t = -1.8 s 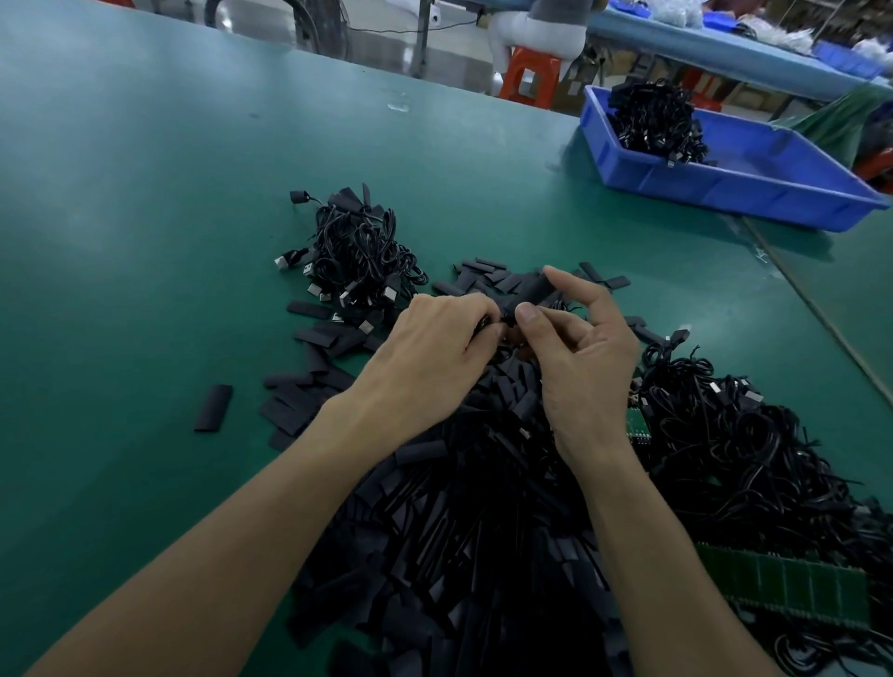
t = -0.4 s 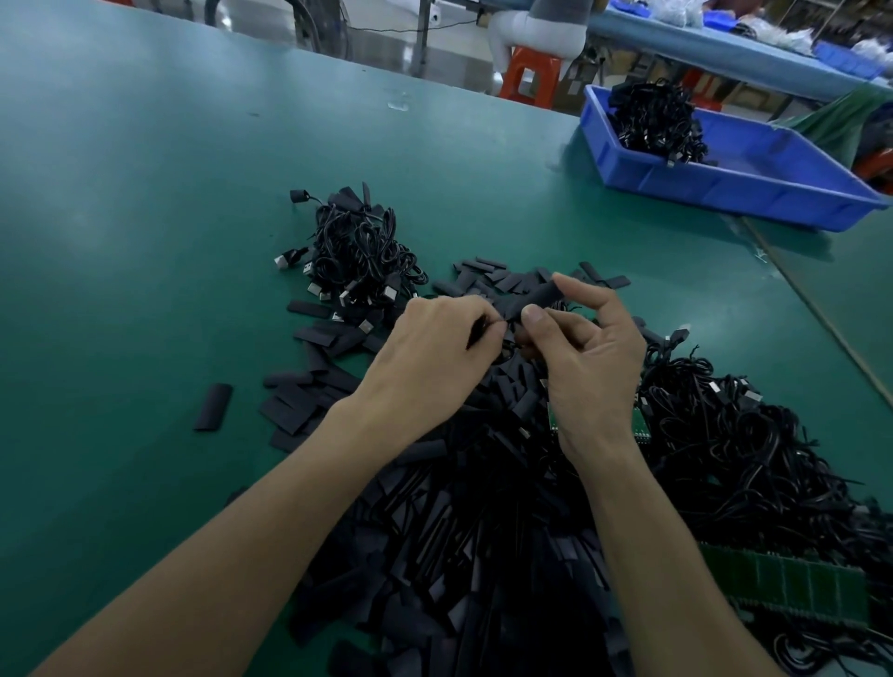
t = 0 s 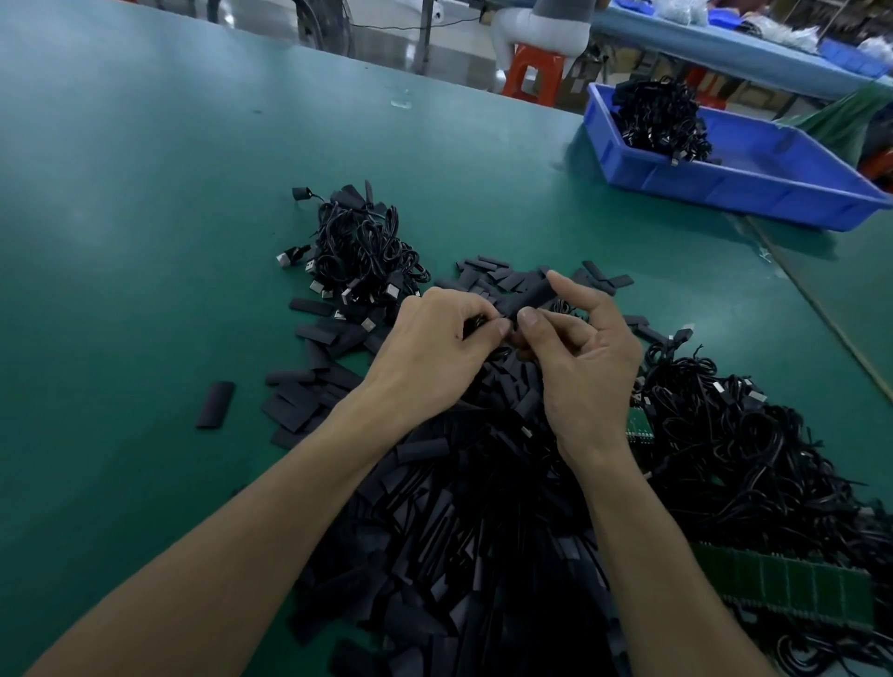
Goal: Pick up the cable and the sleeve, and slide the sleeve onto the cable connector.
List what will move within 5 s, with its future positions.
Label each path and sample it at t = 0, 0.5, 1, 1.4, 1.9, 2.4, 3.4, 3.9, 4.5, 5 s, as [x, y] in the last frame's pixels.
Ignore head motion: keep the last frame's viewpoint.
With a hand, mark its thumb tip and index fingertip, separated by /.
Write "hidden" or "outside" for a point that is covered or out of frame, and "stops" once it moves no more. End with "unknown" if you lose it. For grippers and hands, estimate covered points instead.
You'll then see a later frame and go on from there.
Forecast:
green circuit board strip with cables: [638, 424] [638, 424] [584, 420] [587, 338] [578, 327] [571, 335] [612, 351] [586, 454] stops
black cable with circuit board connector: [502, 318] [499, 321] [377, 186] [381, 214] hidden hidden hidden hidden hidden hidden
flat black sleeve: [526, 299] [524, 305] [389, 156] [367, 188] [372, 186] [372, 186] hidden hidden hidden hidden
black cable with circuit board connector: hidden hidden hidden hidden hidden hidden [454, 184] [468, 213] [468, 279] [484, 301]
left hand: [501, 319]/[509, 337] [518, 323]/[506, 347] [371, 159]/[390, 202] [394, 222]/[369, 207] [563, 345]/[553, 342] [559, 353]/[547, 357] [465, 194]/[472, 198] [449, 229]/[483, 188] [451, 287]/[455, 281] [463, 307]/[467, 300]
right hand: [522, 313]/[546, 274] [543, 295]/[554, 289] [563, 456]/[544, 394] [574, 333]/[567, 348] [582, 315]/[572, 330] [568, 321]/[559, 334] [544, 370]/[556, 376] [510, 394]/[553, 434] [537, 340]/[519, 333] [530, 309]/[519, 284]

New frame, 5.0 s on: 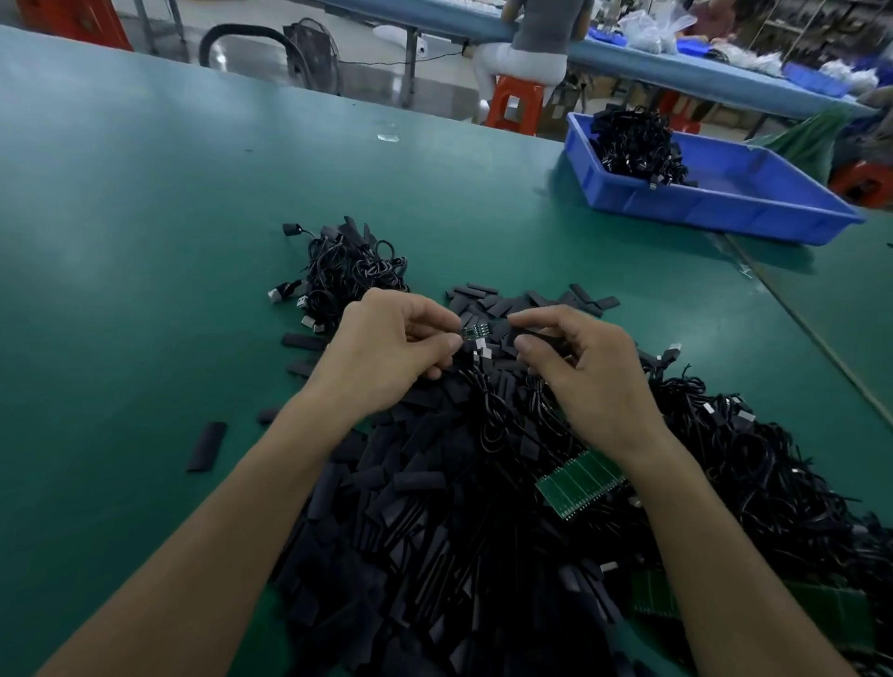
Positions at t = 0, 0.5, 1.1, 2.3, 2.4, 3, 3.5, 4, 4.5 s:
black cable with circuit board connector: [473, 331] [482, 337] [492, 344] [494, 352] [490, 350] [491, 352] [491, 355] [487, 351] [486, 347]
flat black sleeve: [527, 334] [531, 344] [531, 347] [528, 354] [526, 356] [528, 363] [528, 366] [509, 345] [503, 335]
left hand: [453, 338]/[457, 331] [461, 345]/[467, 334] [474, 349]/[482, 342] [481, 354]/[487, 345] [480, 354]/[480, 338] [488, 358]/[477, 376] [482, 364]/[483, 379] [488, 356]/[479, 375] [491, 357]/[486, 375]
right hand: [518, 338]/[506, 315] [509, 349]/[515, 321] [507, 356]/[514, 319] [510, 367]/[513, 328] [507, 367]/[509, 331] [507, 364]/[510, 341] [501, 365]/[504, 345] [508, 345]/[534, 310] [499, 344]/[527, 305]

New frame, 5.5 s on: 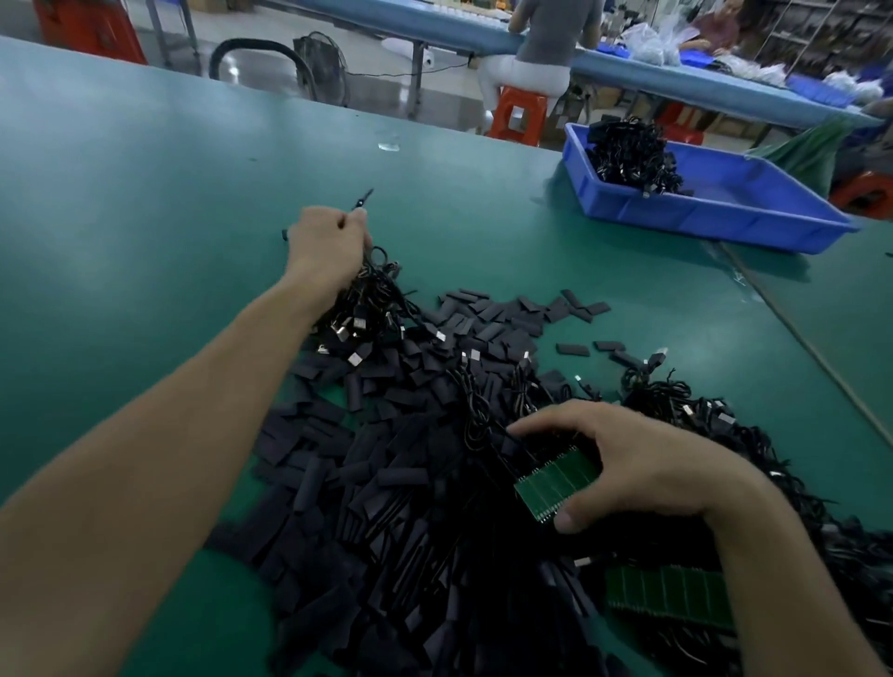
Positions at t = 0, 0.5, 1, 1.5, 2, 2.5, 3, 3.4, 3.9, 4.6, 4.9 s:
green circuit board strip with cables: [557, 484] [549, 445] [532, 349] [531, 355] [668, 315] [510, 452] stops
flat black sleeve: [364, 200] [353, 233] [353, 233] [353, 233] hidden hidden hidden hidden hidden hidden hidden
black cable with circuit board connector: hidden hidden hidden hidden [366, 188] [444, 286] [429, 301] [435, 313] [448, 324] [467, 337] [472, 338]
flat black sleeve: hidden hidden hidden hidden hidden hidden hidden hidden [476, 335] [509, 341] [511, 343]
left hand: [357, 209]/[370, 246] [351, 217]/[324, 214] [516, 356]/[499, 354] [506, 357]/[508, 369] [376, 183]/[387, 202] [438, 305]/[453, 258] [419, 306]/[427, 300] [428, 319]/[426, 309] [440, 324]/[438, 320] [459, 338]/[458, 337] [462, 337]/[462, 341]
right hand: [550, 529]/[503, 428] [523, 470]/[511, 442] [508, 351]/[507, 351] [505, 358]/[506, 356] [635, 287]/[657, 292] [503, 375]/[496, 369] [482, 363]/[469, 346] [448, 377]/[454, 378] [493, 337]/[474, 323] [488, 347]/[499, 328] [488, 348]/[501, 329]

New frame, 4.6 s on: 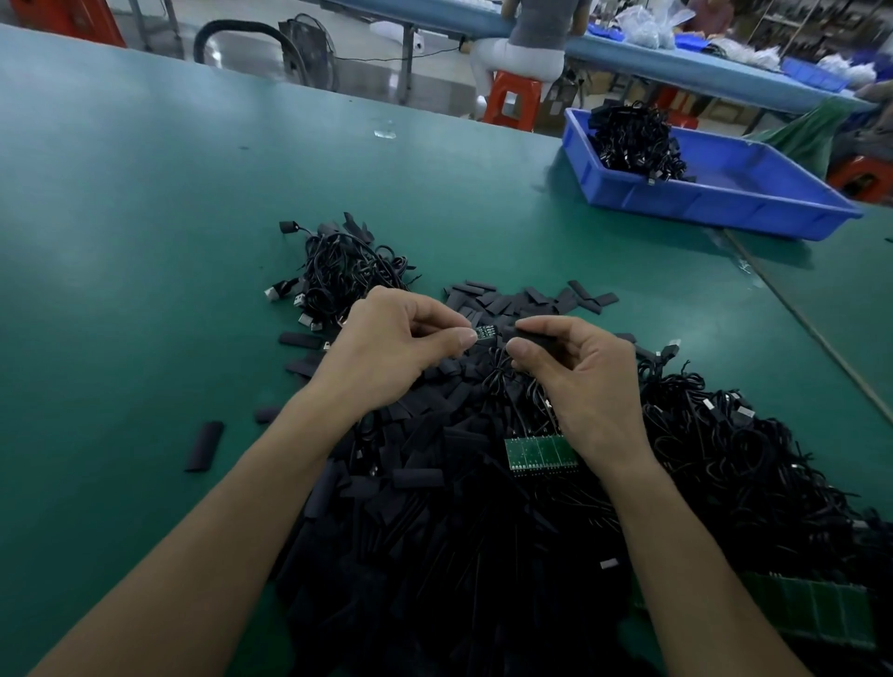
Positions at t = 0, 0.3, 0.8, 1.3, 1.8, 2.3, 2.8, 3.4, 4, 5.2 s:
black cable with circuit board connector: [483, 332] [488, 334] [485, 333] [487, 334] [485, 340] [489, 343] [486, 342] [487, 348] [489, 343] [356, 193]
flat black sleeve: [527, 336] [530, 338] [525, 339] [525, 340] [523, 342] [521, 346] [521, 348] [517, 351] [511, 321] [363, 166]
left hand: [474, 334]/[473, 332] [478, 332]/[477, 337] [475, 327]/[472, 336] [479, 329]/[476, 337] [477, 337]/[481, 336] [492, 340]/[465, 357] [482, 337]/[472, 363] [483, 343]/[476, 372] [485, 343]/[487, 361] [361, 201]/[373, 214]
right hand: [505, 343]/[517, 323] [505, 344]/[519, 324] [500, 345]/[517, 322] [498, 347]/[516, 324] [496, 352]/[512, 326] [500, 354]/[506, 330] [503, 357]/[507, 330] [493, 359]/[502, 331] [507, 330]/[531, 302] [503, 489]/[482, 435]

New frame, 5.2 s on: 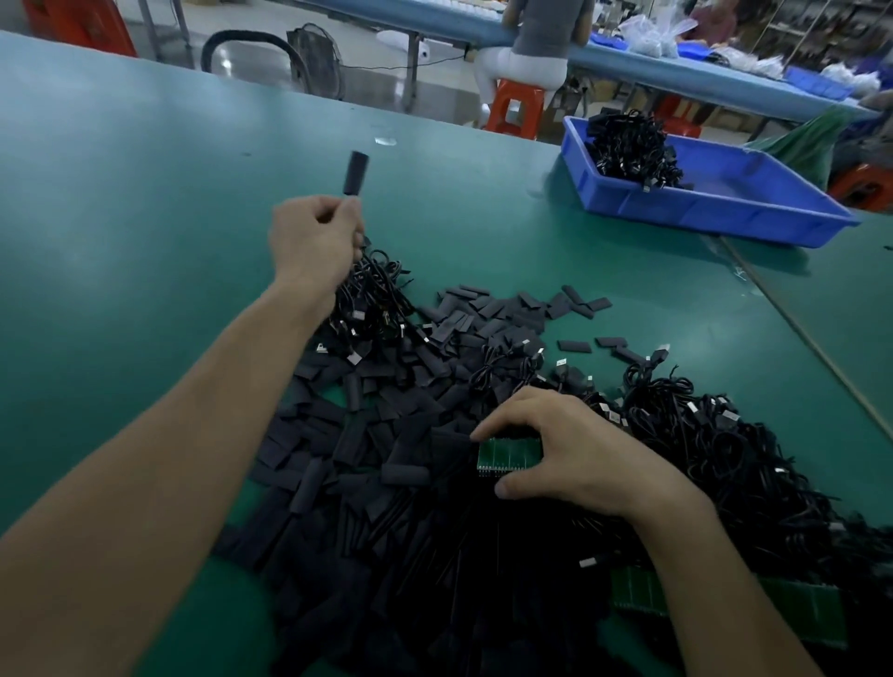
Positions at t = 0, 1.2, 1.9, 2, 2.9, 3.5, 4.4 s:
green circuit board strip with cables: [509, 455] [545, 348] [667, 316] [691, 306] [508, 464] stops
black cable with circuit board connector: hidden hidden [418, 249] [404, 218] [451, 305] [475, 331] [483, 335]
flat black sleeve: hidden hidden hidden hidden [504, 386] [516, 340] [521, 342]
left hand: [354, 207]/[365, 219] [524, 353]/[518, 361] [425, 256]/[437, 267] [406, 225]/[413, 235] [434, 310]/[443, 303] [461, 331]/[458, 334] [471, 334]/[467, 342]
right hand: [486, 488]/[467, 436] [523, 349]/[523, 350] [636, 298]/[652, 299] [655, 289]/[674, 289] [485, 395]/[495, 377] [508, 344]/[502, 325] [498, 344]/[507, 320]

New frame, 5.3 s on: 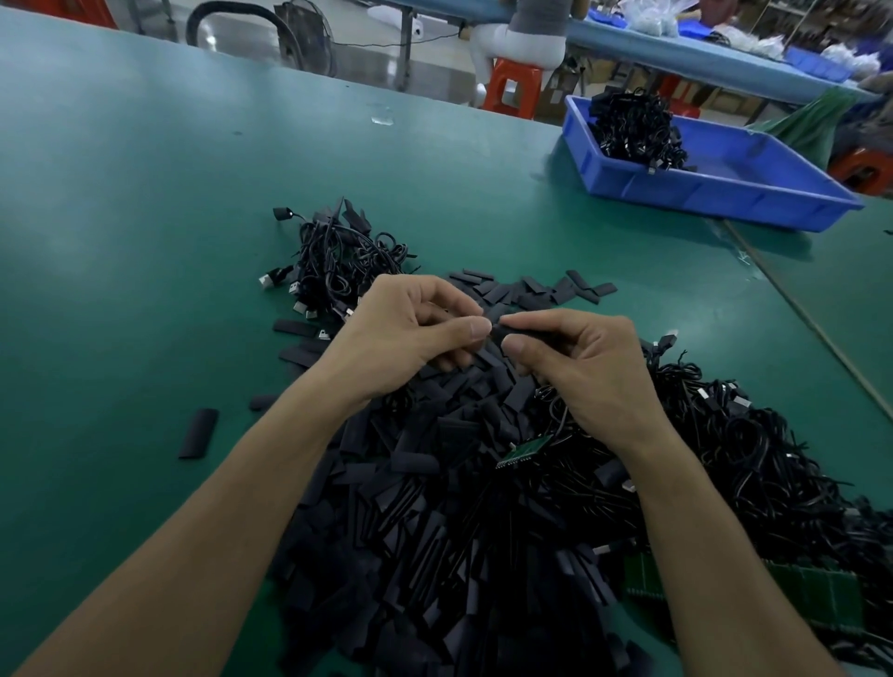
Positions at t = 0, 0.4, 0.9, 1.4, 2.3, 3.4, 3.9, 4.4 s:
green circuit board strip with cables: [525, 451] [525, 451] [525, 451] [525, 451] [525, 451] [525, 451] [536, 340] [551, 327]
black cable with circuit board connector: [493, 328] [489, 330] [489, 335] [485, 340] [487, 317] [329, 185] hidden hidden
flat black sleeve: [527, 335] [526, 339] [527, 342] [511, 340] [511, 296] [321, 168] hidden hidden
left hand: [487, 324]/[475, 322] [478, 329]/[472, 342] [481, 334]/[471, 358] [480, 342]/[478, 365] [491, 322]/[494, 343] [338, 160]/[338, 215] [430, 241]/[412, 219] [545, 345]/[530, 348]
right hand: [506, 342]/[502, 318] [502, 346]/[503, 317] [503, 343]/[502, 322] [497, 347]/[495, 325] [504, 306]/[527, 277] [514, 482]/[489, 428] [531, 347]/[538, 342] [545, 332]/[538, 338]

